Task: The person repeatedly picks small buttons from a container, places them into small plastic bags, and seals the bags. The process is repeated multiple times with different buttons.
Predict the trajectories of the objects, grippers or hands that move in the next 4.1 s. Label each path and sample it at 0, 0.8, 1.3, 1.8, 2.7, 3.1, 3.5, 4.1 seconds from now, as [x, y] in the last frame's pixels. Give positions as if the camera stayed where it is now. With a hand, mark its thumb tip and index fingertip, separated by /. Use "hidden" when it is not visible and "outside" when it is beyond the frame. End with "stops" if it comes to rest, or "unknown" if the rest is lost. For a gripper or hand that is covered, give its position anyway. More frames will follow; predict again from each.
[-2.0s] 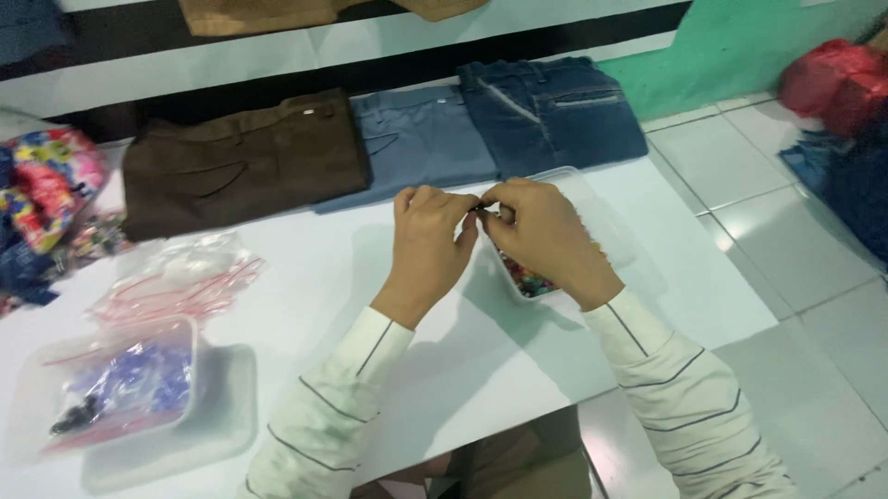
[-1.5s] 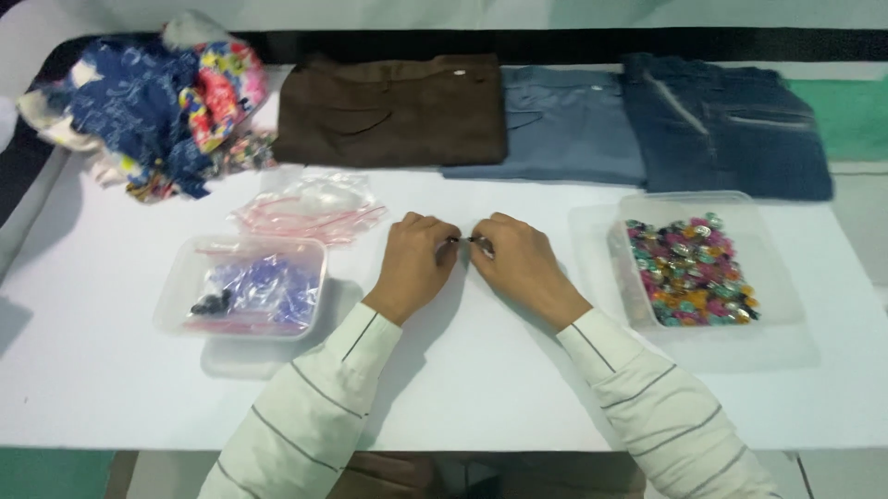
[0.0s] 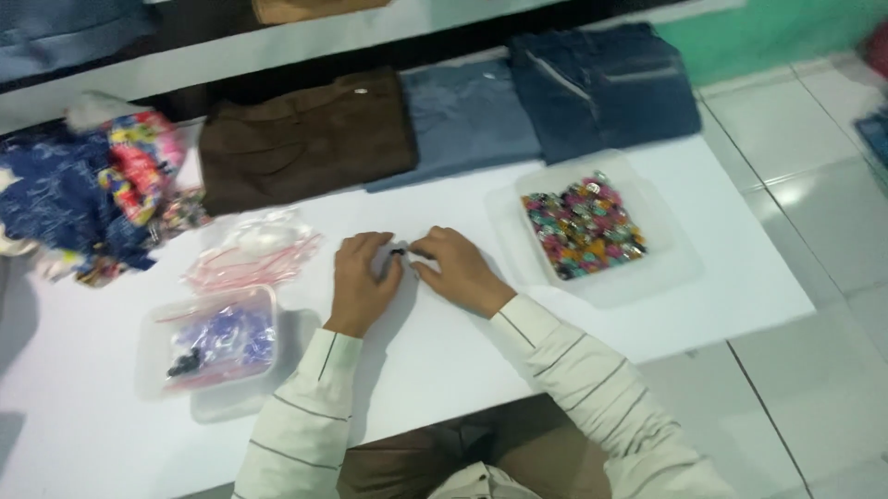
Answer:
left hand: [394, 256]/[392, 236] [584, 253]/[589, 256] [557, 225]/[558, 216] [557, 236]/[553, 235] [579, 214]/[581, 217] [573, 215]/[573, 223] [569, 226]/[569, 215] [580, 209]/[585, 197]
right hand: [416, 264]/[410, 249] [635, 255]/[631, 263] [636, 214]/[597, 194] [610, 227]/[587, 210] [637, 230]/[621, 220] [639, 225]/[625, 223] [627, 208]/[617, 210] [610, 207]/[601, 189]

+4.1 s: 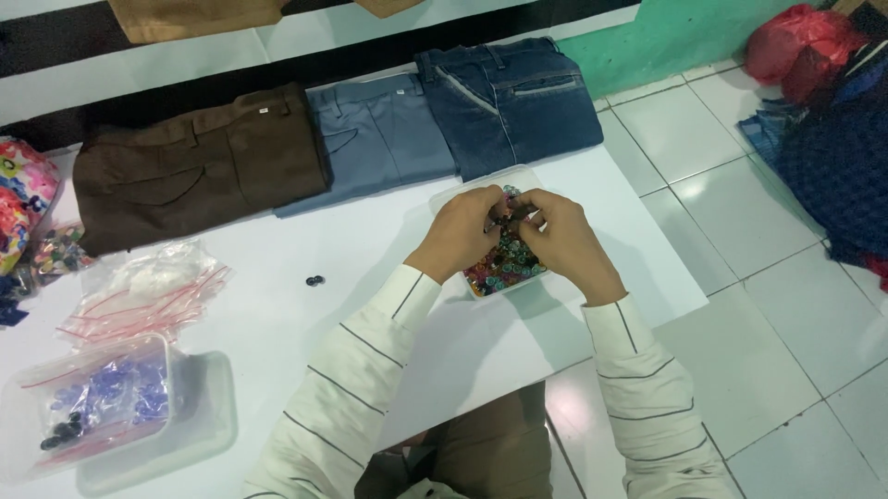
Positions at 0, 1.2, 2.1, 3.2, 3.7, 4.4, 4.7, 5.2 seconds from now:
small black button: [494, 220] [305, 294] [313, 288] stops
small black button: [515, 216] [330, 286] [323, 288] stops
left hand: [495, 227]/[498, 214] [302, 303]/[299, 297] [304, 301]/[304, 295] [461, 246]/[463, 238] [470, 229]/[477, 219] [465, 241]/[464, 245] [464, 230]/[462, 232] [488, 208]/[494, 208]
right hand: [521, 224]/[512, 206] [325, 298]/[321, 294] [328, 293]/[321, 291] [507, 230]/[492, 213] [532, 256]/[505, 246] [544, 240]/[526, 228] [517, 224]/[498, 212] [502, 214]/[496, 203]

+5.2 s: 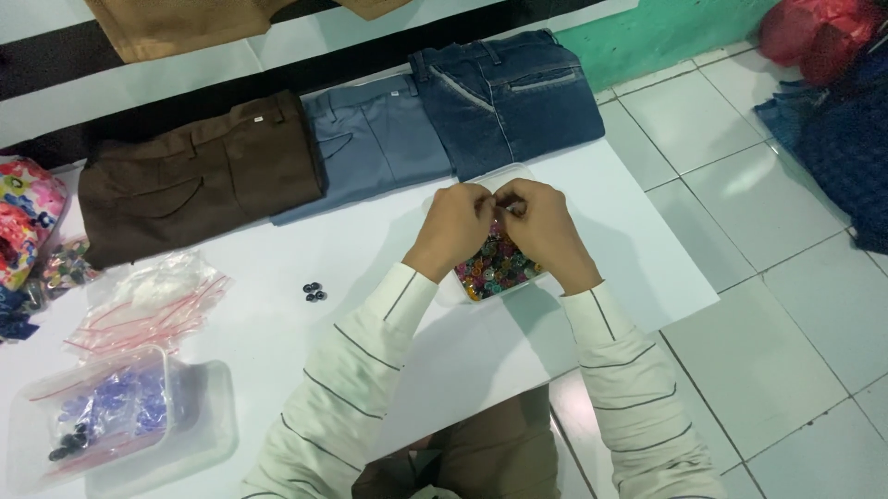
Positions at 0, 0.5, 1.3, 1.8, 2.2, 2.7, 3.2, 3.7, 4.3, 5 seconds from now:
small black button: hidden hidden hidden hidden hidden [469, 213] [414, 234] [319, 301] stops
small black button: hidden hidden hidden hidden hidden [489, 213] [426, 231] [340, 291] [325, 299] [326, 302]
left hand: [482, 206]/[489, 206] [461, 210]/[471, 198] [475, 220]/[486, 196] [458, 221]/[468, 217] [464, 228]/[465, 234] [463, 219]/[472, 191] [413, 246]/[416, 226] [315, 310]/[312, 303] [309, 318]/[306, 310] [314, 319]/[309, 325]
right hand: [498, 211]/[491, 200] [485, 239]/[483, 219] [504, 217]/[493, 184] [508, 229]/[497, 212] [506, 219]/[491, 208] [493, 223]/[480, 206] [424, 244]/[409, 232] [332, 304]/[323, 294] [318, 310]/[321, 303] [324, 313]/[326, 302]

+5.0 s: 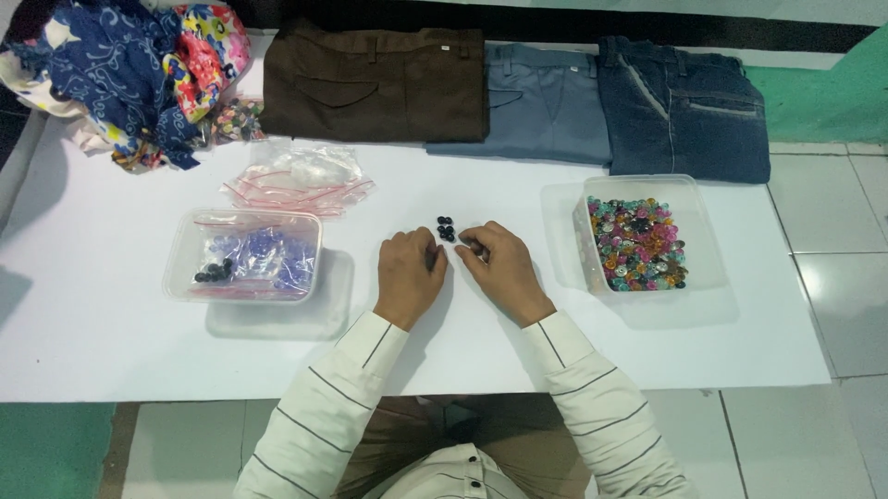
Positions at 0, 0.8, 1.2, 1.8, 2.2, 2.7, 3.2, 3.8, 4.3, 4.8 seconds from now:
left hand: [439, 250]/[433, 253] [587, 279]/[607, 267] [631, 286]/[603, 277] [603, 239]/[610, 229] [605, 254]/[611, 251] [605, 240]/[605, 237] [608, 234]/[615, 229] [653, 216]/[656, 211] [595, 215]/[603, 210] [593, 221]/[600, 220]
right hand: [459, 247]/[461, 239] [656, 274]/[639, 265] [656, 280]/[661, 315] [669, 247]/[647, 233] [672, 249]/[649, 238] [662, 261]/[644, 243] [668, 228]/[669, 213] [657, 226]/[657, 212] [639, 226]/[632, 205] [647, 222]/[635, 207]

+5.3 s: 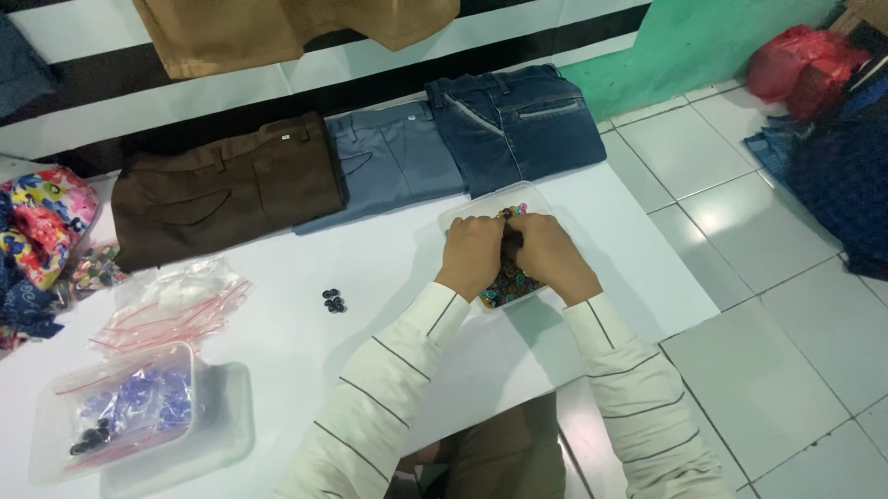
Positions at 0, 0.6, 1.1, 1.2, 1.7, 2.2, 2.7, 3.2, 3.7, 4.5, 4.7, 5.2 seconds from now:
small black button: hidden [436, 259] [330, 322] [329, 324] [336, 318] stops
small black button: hidden [445, 252] [352, 311] [348, 313] [343, 315] stops
small clear zip bag: hidden hidden hidden hidden hidden hidden hidden hidden [178, 319] [142, 308] [134, 297] [263, 222]
left hand: [487, 241]/[489, 246] [441, 268]/[440, 255] [328, 332]/[326, 325] [324, 331]/[324, 326] [326, 331]/[324, 322] [323, 333]/[326, 311] [318, 335]/[322, 307] [318, 339]/[317, 309] [176, 334]/[175, 320] [116, 305]/[124, 303] [111, 288]/[118, 291] [287, 247]/[286, 246]
right hand: [522, 246]/[506, 229] [444, 263]/[434, 254] [348, 324]/[343, 316] [343, 327]/[340, 319] [340, 326]/[339, 319] [344, 324]/[335, 311] [354, 317]/[338, 306] [350, 319]/[340, 305] [232, 324]/[225, 310] [140, 305]/[135, 301] [124, 288]/[118, 287] [284, 240]/[286, 234]

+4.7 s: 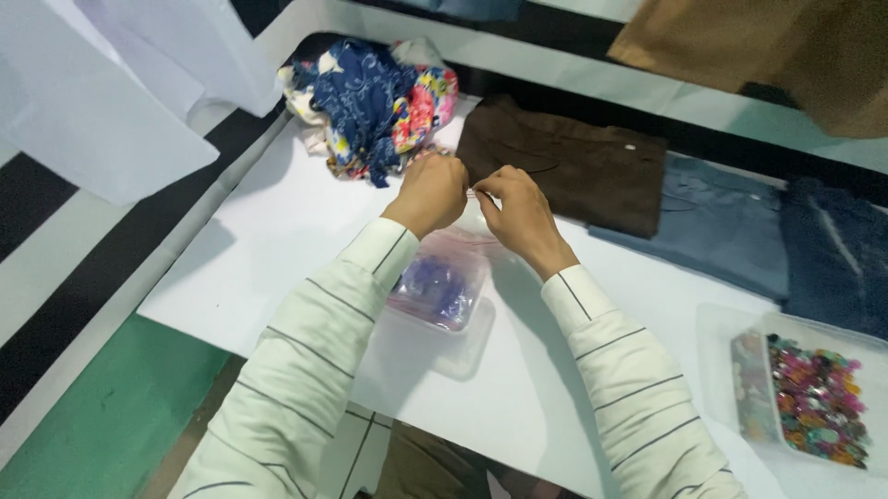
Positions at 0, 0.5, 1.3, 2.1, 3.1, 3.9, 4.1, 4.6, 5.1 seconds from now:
small black button: [589, 301] [589, 301] [589, 301] [589, 301] [589, 301] [589, 301] [589, 295] [642, 249] hidden
small black button: [596, 304] [596, 304] [596, 304] [596, 304] [596, 304] [595, 302] [595, 296] [651, 253] hidden
small clear zip bag: [472, 205] [632, 218] [615, 245] [623, 262] [619, 265] [605, 252] [605, 252] [618, 262] [609, 250]
left hand: [458, 187]/[457, 192] [637, 251]/[630, 249] [599, 258]/[599, 255] [626, 280]/[616, 283] [618, 284]/[632, 249] [616, 264]/[614, 229] [617, 265]/[614, 229] [631, 276]/[627, 239] [626, 261]/[619, 224]
right hand: [482, 197]/[475, 192] [635, 243]/[634, 239] [617, 255]/[608, 257] [619, 262]/[611, 260] [634, 268]/[629, 252] [602, 305]/[593, 296] [604, 301]/[593, 295] [650, 253]/[654, 245] [619, 296]/[607, 282]

